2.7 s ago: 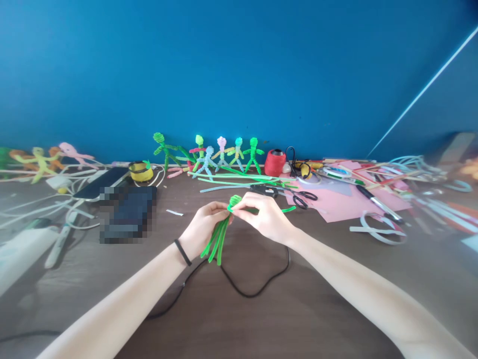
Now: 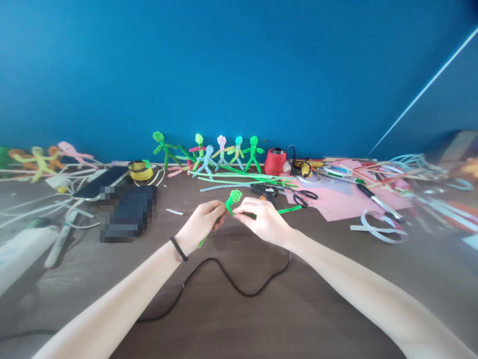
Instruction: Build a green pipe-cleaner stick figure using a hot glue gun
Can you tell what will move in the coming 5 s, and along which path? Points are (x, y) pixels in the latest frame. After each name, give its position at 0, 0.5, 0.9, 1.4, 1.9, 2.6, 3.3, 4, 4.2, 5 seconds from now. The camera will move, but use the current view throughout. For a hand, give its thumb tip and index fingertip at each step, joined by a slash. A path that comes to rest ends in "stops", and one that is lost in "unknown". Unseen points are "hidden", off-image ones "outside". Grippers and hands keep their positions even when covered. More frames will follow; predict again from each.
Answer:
green pipe-cleaner figure with coiled head: (227, 208) (229, 214) (237, 236) (231, 225) (224, 209) (236, 239) (232, 227) (229, 213) (226, 206) (233, 210)
left hand: (228, 207)/(225, 219) (230, 213)/(229, 222) (240, 236)/(238, 250) (235, 224)/(233, 235) (225, 206)/(226, 216) (237, 239)/(234, 253) (238, 227)/(237, 238) (230, 216)/(231, 226) (227, 207)/(225, 217) (230, 216)/(225, 224)
right hand: (235, 216)/(231, 218) (241, 220)/(237, 221) (242, 222)/(243, 224) (236, 219)/(238, 224) (240, 217)/(237, 221) (245, 222)/(242, 226) (239, 216)/(237, 219) (236, 215)/(233, 219) (239, 213)/(236, 217) (234, 223)/(229, 227)

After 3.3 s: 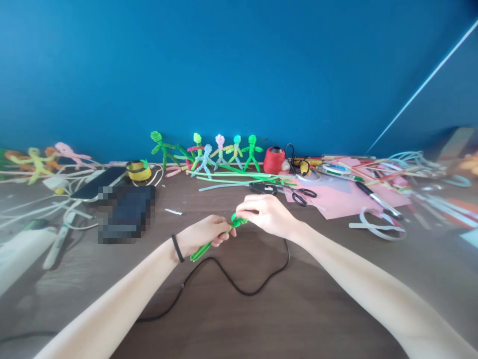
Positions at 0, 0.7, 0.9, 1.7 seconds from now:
green pipe-cleaner figure with coiled head: (230, 226) (227, 213) (224, 205) (232, 209)
left hand: (236, 227)/(236, 237) (229, 215)/(229, 225) (225, 207)/(223, 216) (228, 215)/(224, 224)
right hand: (238, 215)/(236, 219) (234, 215)/(231, 218) (237, 212)/(234, 216) (232, 222)/(228, 226)

